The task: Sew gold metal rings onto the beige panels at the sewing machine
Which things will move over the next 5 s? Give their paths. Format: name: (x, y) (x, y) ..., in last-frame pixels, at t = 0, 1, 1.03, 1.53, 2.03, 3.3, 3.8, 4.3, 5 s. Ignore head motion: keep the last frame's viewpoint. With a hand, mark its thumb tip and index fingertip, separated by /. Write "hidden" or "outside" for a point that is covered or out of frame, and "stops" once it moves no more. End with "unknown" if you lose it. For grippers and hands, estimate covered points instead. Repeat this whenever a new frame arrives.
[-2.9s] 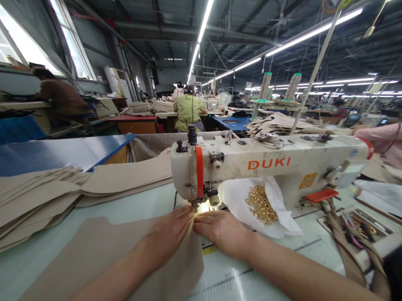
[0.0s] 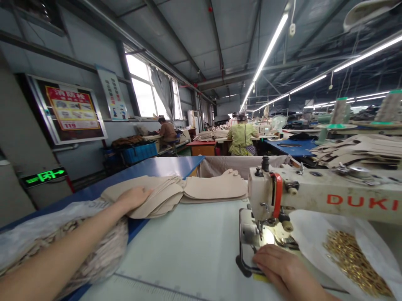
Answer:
beige panel: hidden hidden hidden hidden (169, 247) (194, 286) (194, 286) (194, 286) (225, 249)
small beige fabric tab: hidden hidden hidden hidden hidden hidden hidden (174, 216) (240, 219)
left hand: (153, 190)/(150, 187) (151, 194)/(149, 188) (151, 194)/(149, 188) (133, 184)/(139, 186) (216, 261)/(227, 255) unknown
right hand: (261, 263)/(252, 267) (263, 264)/(254, 267) (263, 264)/(254, 267) (263, 263)/(255, 269) (264, 267)/(250, 251) (265, 281)/(254, 274) (267, 282)/(255, 275) (263, 276)/(250, 265) (255, 277)/(253, 269)

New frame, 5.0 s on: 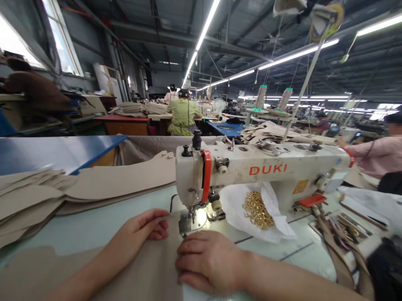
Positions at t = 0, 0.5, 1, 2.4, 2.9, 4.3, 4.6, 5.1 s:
beige panel: (135, 272) (141, 272) (147, 262) outside stops
small beige fabric tab: (165, 217) (164, 222) (170, 219) (170, 238) (180, 237) (173, 245) (175, 243) (176, 250)
gold metal ring: hidden hidden hidden (182, 244) (185, 236) (178, 248) (180, 243) (178, 247)
left hand: (165, 220)/(169, 218) (160, 225)/(164, 228) (161, 226)/(168, 222) (166, 244)/(168, 241) (175, 241)/(175, 247) (179, 241)/(177, 241) (181, 243)/(179, 240) (175, 254)/(174, 253)
right hand: (178, 285)/(178, 272) (254, 218)/(244, 215) (245, 206)/(243, 208) (196, 247)/(189, 251) (188, 240)/(185, 243) (178, 250)/(184, 248) (179, 243)/(184, 243) (177, 261)/(181, 249)

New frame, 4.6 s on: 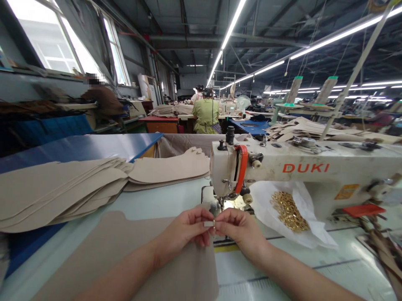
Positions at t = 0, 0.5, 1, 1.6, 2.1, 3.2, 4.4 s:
beige panel: (132, 253) (132, 253) (132, 253) (132, 253) (132, 253) (129, 259) (135, 267)
left hand: (215, 225)/(212, 223) (209, 234)/(208, 233) (209, 232)/(207, 231) (213, 228)/(210, 226) (210, 227)/(213, 223) (198, 230)/(202, 222) (206, 225)/(210, 232)
right hand: (214, 225)/(217, 226) (212, 239)/(215, 231) (220, 232)/(218, 234) (221, 231)/(219, 234) (218, 228)/(218, 233) (223, 231)/(221, 235) (222, 227)/(218, 231)

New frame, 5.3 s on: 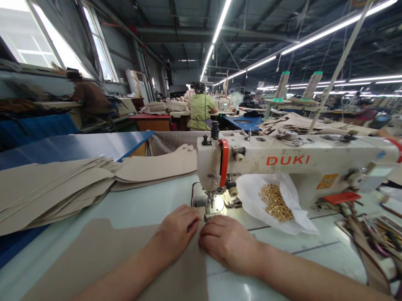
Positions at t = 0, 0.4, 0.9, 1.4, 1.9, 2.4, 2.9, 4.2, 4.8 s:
right hand: (202, 247)/(203, 249) (203, 247)/(202, 251) (203, 247)/(203, 251) (203, 240)/(201, 239) (202, 240)/(204, 239) (203, 240)/(206, 239) (203, 239)/(204, 238) (202, 240)/(202, 239) (202, 243)/(204, 243)

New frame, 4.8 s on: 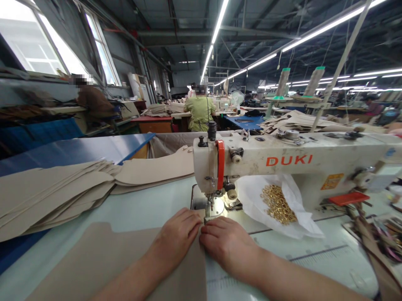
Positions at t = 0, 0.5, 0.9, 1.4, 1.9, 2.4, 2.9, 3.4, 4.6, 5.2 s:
beige panel: (124, 261) (124, 261) (116, 267) (130, 258) (149, 235) (150, 236) (147, 243) (145, 248) (148, 242) (123, 263)
left hand: (201, 222)/(203, 229) (200, 221)/(203, 229) (199, 224)/(203, 230) (205, 220)/(210, 223) (210, 207)/(213, 210) (210, 206)/(214, 210) (209, 207)/(213, 210) (208, 212)/(214, 212) (208, 211)/(214, 208) (199, 225)/(209, 222)
right hand: (201, 247)/(203, 247) (201, 246)/(202, 245) (201, 244)/(205, 244) (208, 241)/(211, 237) (214, 224)/(214, 222) (215, 223)/(215, 222) (215, 229)/(214, 225) (214, 235)/(215, 232) (214, 227)/(213, 225) (206, 245)/(207, 245)

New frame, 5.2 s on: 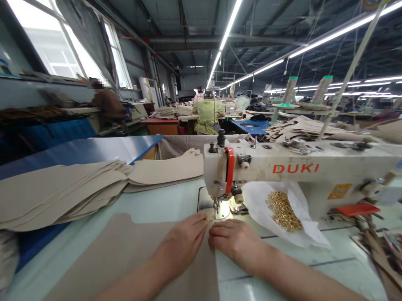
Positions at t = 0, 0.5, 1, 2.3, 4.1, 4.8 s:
beige panel: (138, 255) (124, 278) (105, 117) (10, 196) stops
small beige fabric tab: (209, 216) (204, 225) hidden hidden hidden hidden
left hand: (206, 225)/(215, 223) outside/(192, 273) (105, 146)/(118, 133) (61, 194)/(57, 189) outside outside
right hand: (212, 244)/(213, 244) (211, 254)/(205, 254) (211, 248)/(202, 247) (216, 244)/(209, 250) (209, 260)/(198, 247) (210, 264)/(195, 257)

